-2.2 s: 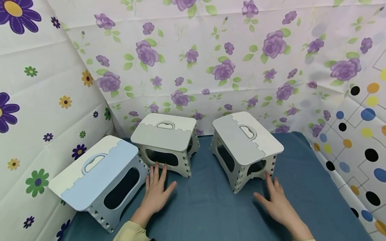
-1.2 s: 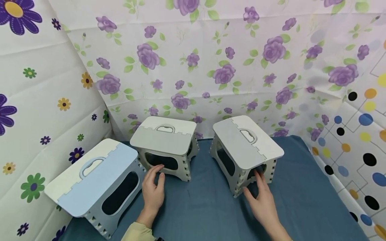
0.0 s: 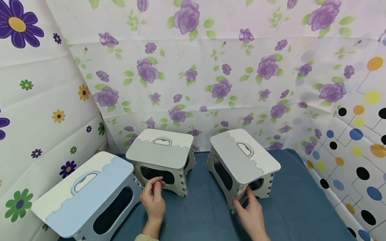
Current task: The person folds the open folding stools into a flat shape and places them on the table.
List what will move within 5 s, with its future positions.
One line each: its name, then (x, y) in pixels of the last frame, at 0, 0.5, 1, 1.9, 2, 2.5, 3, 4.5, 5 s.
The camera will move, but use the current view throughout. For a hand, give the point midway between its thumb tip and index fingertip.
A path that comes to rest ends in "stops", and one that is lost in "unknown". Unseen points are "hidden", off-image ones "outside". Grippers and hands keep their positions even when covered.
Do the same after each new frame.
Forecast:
grey and white folding stool: (243, 166) (243, 166) (243, 166) (243, 166) (243, 166) (243, 166) (244, 166) (243, 168) (240, 173)
left hand: (159, 178) (159, 178) (161, 179) (163, 179) (164, 180) (168, 180) (171, 180) (193, 178) (197, 179)
right hand: (236, 187) (234, 188) (234, 188) (234, 191) (234, 192) (233, 191) (233, 192) (243, 194) (247, 198)

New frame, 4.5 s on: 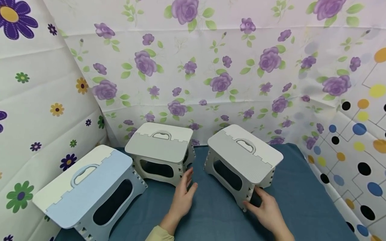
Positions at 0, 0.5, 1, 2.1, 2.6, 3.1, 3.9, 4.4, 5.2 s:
grey and white folding stool: (242, 163) (239, 168) (233, 172) stops
left hand: (193, 172) (196, 173) (200, 175) (207, 186) (210, 192) stops
right hand: (242, 189) (246, 192) (248, 194) (246, 192) stops

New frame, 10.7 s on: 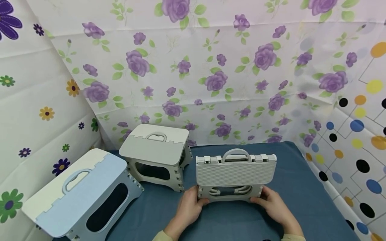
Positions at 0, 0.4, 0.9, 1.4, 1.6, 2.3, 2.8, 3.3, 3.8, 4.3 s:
grey and white folding stool: (234, 177) (234, 177) (234, 176) (234, 176) (234, 177) (235, 176) (233, 169) (245, 174) (262, 171) (273, 172)
left hand: (206, 192) (206, 192) (201, 192) (206, 189) (206, 190) (204, 192) (210, 193) (224, 191) (241, 188) (254, 186)
right hand: (246, 190) (246, 190) (250, 188) (248, 191) (249, 192) (247, 192) (255, 191) (274, 191) (292, 189) (305, 189)

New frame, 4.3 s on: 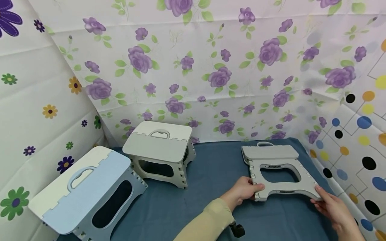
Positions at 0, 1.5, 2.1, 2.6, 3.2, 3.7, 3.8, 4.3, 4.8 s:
grey and white folding stool: (277, 169) (286, 168) stops
left hand: (257, 183) (270, 194) (268, 192) (247, 186) (202, 176) (167, 162) (165, 161) (153, 158) (151, 158)
right hand: (309, 186) (326, 183) (320, 181) (302, 167) (237, 157) (198, 161) (191, 163) (179, 166) (180, 168)

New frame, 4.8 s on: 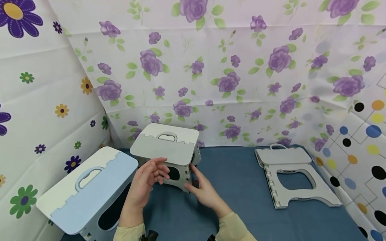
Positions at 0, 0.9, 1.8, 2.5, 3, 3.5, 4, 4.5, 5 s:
grey and white folding stool: (166, 154) (169, 158) (181, 160) (198, 166) (208, 169) (211, 169) stops
left hand: (160, 160) (162, 160) (151, 156) (155, 156) (173, 168) (185, 177) (189, 187) stops
right hand: (186, 171) (186, 175) (201, 172) (220, 173) (229, 175) (231, 179) (226, 182) stops

